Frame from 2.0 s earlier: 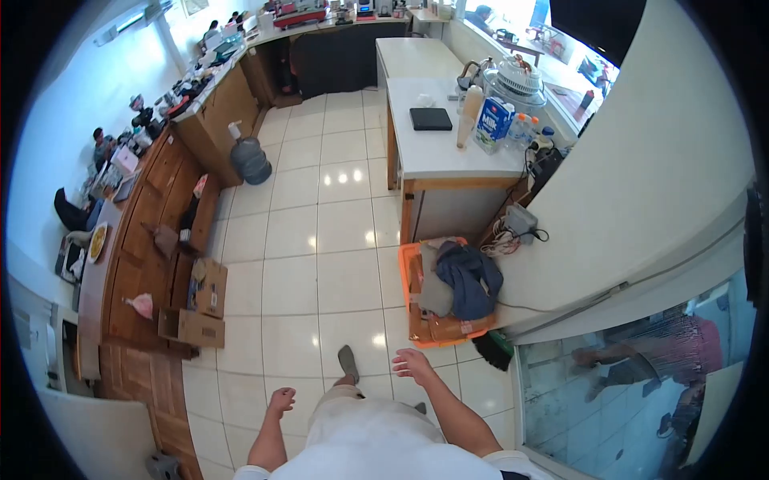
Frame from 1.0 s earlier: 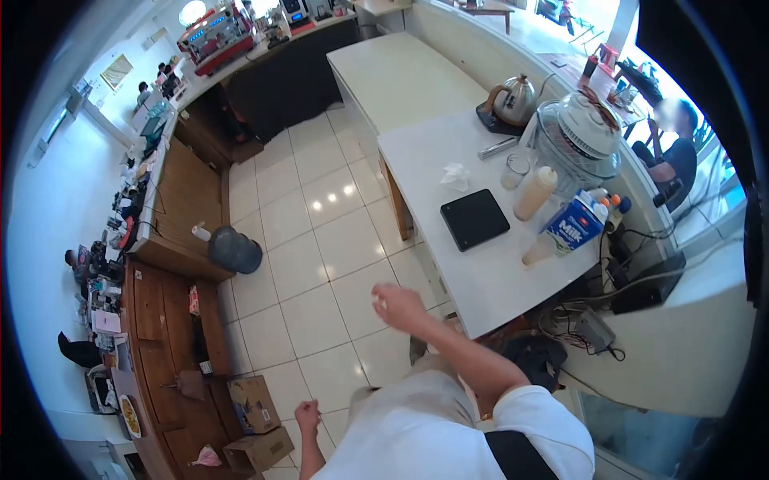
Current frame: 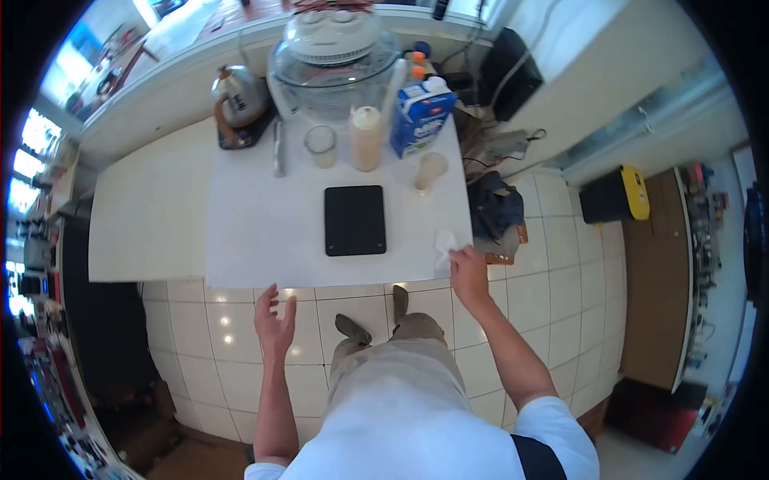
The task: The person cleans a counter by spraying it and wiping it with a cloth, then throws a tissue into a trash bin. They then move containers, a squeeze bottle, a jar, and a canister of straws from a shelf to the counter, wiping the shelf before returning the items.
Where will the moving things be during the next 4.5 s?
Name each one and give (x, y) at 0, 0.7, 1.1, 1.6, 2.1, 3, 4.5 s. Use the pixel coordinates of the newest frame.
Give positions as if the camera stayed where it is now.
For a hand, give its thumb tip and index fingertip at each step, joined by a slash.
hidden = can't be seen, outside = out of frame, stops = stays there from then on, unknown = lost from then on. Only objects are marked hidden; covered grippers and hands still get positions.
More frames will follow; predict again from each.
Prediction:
white tissue: (445, 247) (436, 238) (441, 243) (422, 163) (447, 245) (427, 239) (427, 239)
small plastic measuring cup: (430, 170) (430, 170) (424, 170) (392, 226) (344, 210) (250, 159) (245, 166)
black digital scale: (354, 220) (354, 220) (354, 220) (354, 220) (354, 220) (354, 220) (223, 205)
left hand: (293, 300)/(275, 287) (408, 231)/(377, 199) (437, 190)/(415, 176) (411, 233)/(399, 225) (368, 216)/(351, 212) (265, 175)/(254, 170) (200, 223)/(199, 214)
right hand: (451, 263)/(448, 256) (442, 244)/(440, 236) (450, 251)/(446, 238) (431, 179)/(425, 170) (459, 256)/(453, 246) (391, 261)/(410, 238) (236, 179)/(255, 161)

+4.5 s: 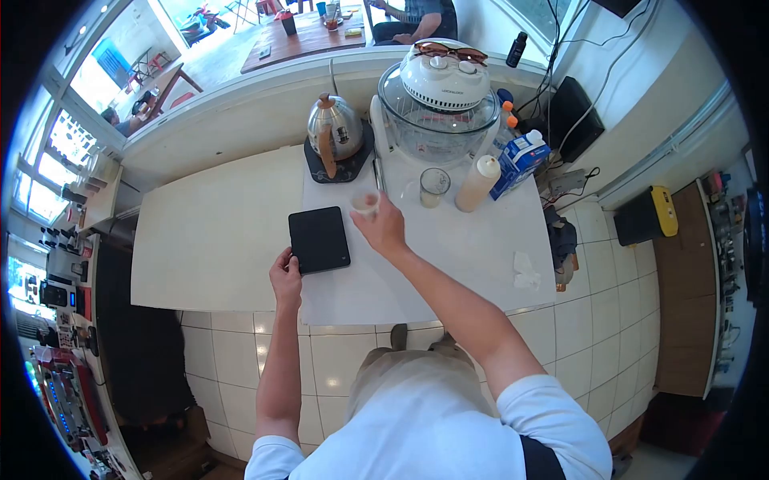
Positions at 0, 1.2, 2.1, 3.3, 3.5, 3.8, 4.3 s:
white tissue: (525, 271) (525, 271) (525, 271) (525, 271) (525, 271) (521, 304) (599, 413)
small plastic measuring cup: (365, 202) (509, 294) (427, 186) (425, 187) (425, 187) (425, 187) hidden
small clear glass: (434, 186) (416, 178) (397, 171) (397, 171) (397, 171) (397, 171) hidden
beige squeeze bottle: (477, 184) (477, 184) (477, 184) (458, 176) (459, 174) (459, 174) hidden
left hand: (293, 257)/(290, 247) (431, 191)/(407, 173) (351, 266)/(342, 254) (369, 309)/(364, 295) (352, 317)/(345, 305) (404, 298)/(403, 287) (607, 408)/(601, 407)
right hand: (352, 214)/(371, 198) (486, 296)/(500, 286) (412, 196)/(428, 186) (446, 203)/(470, 186) (497, 242)/(510, 227) (519, 314)/(522, 308) (601, 418)/(602, 411)

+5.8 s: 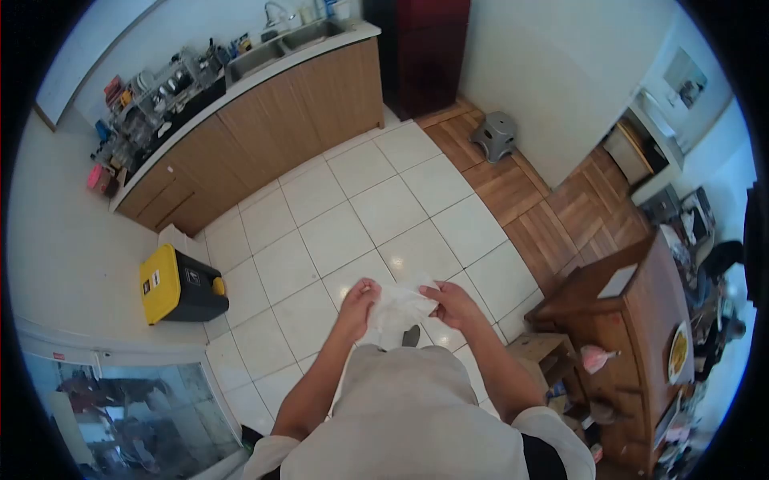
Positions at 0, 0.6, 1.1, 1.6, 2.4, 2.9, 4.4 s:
white tissue: (399, 307) (395, 133) (397, 62) (321, 65) (191, 182) (164, 229) hidden
left hand: (376, 286)/(377, 287) (387, 128)/(387, 129) (394, 58)/(391, 62) (312, 69)/(322, 69) (265, 260)/(271, 262) (228, 285)/(235, 286) (221, 365)/(223, 365)
right hand: (422, 282)/(416, 284) (403, 125)/(409, 124) (399, 59)/(401, 59) (322, 65)/(318, 64) (188, 181)/(189, 185) (162, 228)/(162, 227) (198, 232)/(201, 231)

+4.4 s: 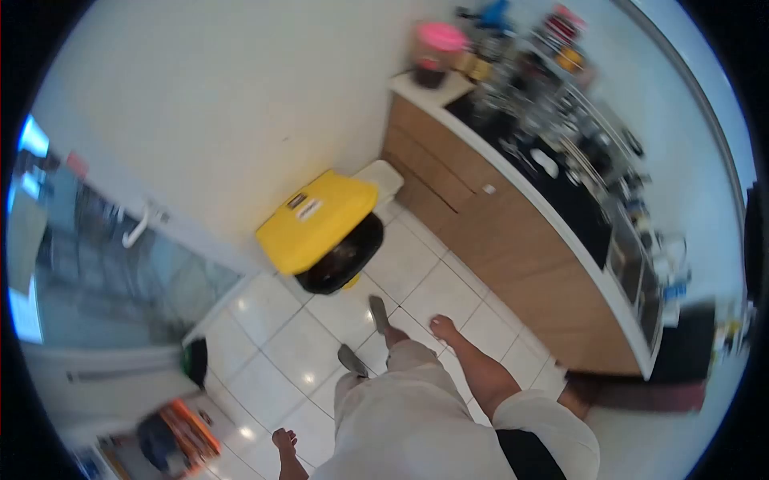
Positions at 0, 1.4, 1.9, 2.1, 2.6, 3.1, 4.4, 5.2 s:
black cloth: (729, 348) (729, 348) (729, 348) (729, 348) (730, 339) hidden outside outside
clear spray bottle: (719, 343) (719, 343) (719, 343) (719, 343) (720, 344) hidden outside outside
left hand: (283, 426)/(285, 425) (624, 406)/(619, 405) (669, 383)/(665, 384) (672, 377)/(668, 381) (667, 383)/(663, 387) (658, 413)/(656, 410) outside outside
right hand: (428, 323)/(429, 321) (644, 432)/(644, 430) unknown

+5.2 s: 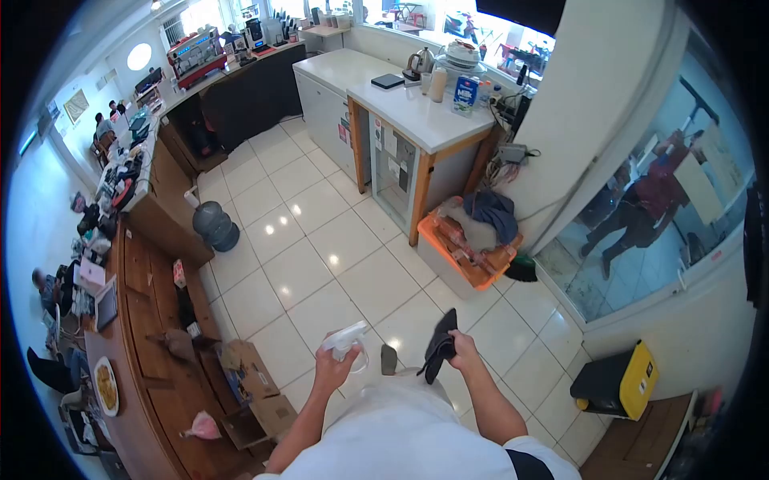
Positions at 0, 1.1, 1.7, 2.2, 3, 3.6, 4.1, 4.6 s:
black cloth: (441, 344) (436, 127) (426, 101) (398, 97) (434, 104) (443, 104) (411, 104) (440, 102)
clear spray bottle: (347, 346) (380, 123) (378, 116) (383, 118) (401, 132) (379, 118) (372, 109) (364, 106)
left hand: (360, 349)/(352, 340) (390, 108)/(390, 107) (386, 104)/(382, 105) (389, 106)/(385, 108) (408, 122)/(407, 122) (388, 113)/(391, 111) (381, 105)/(385, 103) (371, 101)/(375, 100)
right hand: (448, 330)/(443, 332) (447, 122)/(454, 131) (435, 100)/(439, 109) (405, 93)/(409, 104) (432, 111)/(436, 117) (443, 111)/(448, 113) (400, 113)/(407, 112) (449, 111)/(455, 115)

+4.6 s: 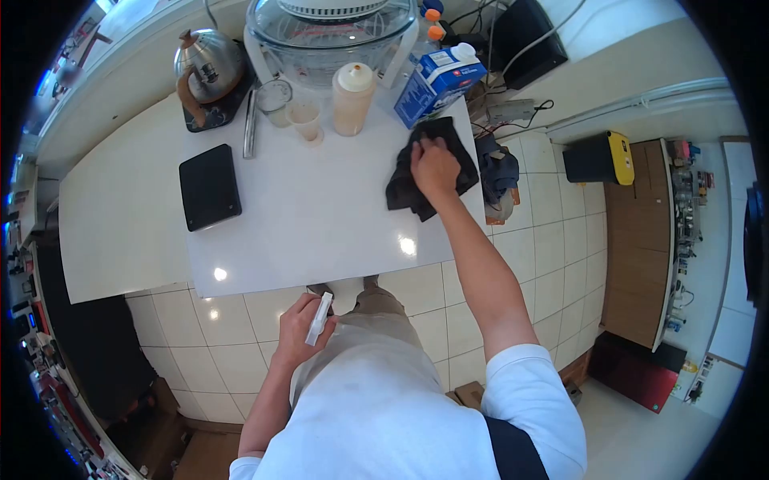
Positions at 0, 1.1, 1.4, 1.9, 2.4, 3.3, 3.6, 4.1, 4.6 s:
blue milk carton: (439, 86) (439, 86) (439, 86) (438, 84) (434, 195) (415, 285) (433, 276) (438, 262) (443, 259)
black cloth: (431, 168) (497, 227) (506, 164) (504, 199) (504, 199) (423, 127) (411, 115) (413, 114) (434, 118)
clear spray bottle: (318, 320) (358, 308) (379, 306) (349, 232) stops
left hand: (334, 318)/(328, 304) (378, 305)/(373, 290) (403, 296)/(387, 281) (369, 215)/(342, 198) (441, 304)/(390, 267) (440, 298)/(396, 281) (456, 289)/(412, 269) (461, 278)/(416, 255) (464, 275)/(426, 248)
right hand: (418, 143)/(426, 136) (445, 233)/(456, 209) (455, 160)/(466, 143) (421, 112)/(479, 88) (431, 240)/(468, 171) (389, 137)/(389, 102) (379, 112)/(372, 87) (379, 112)/(376, 86) (400, 110)/(403, 84)

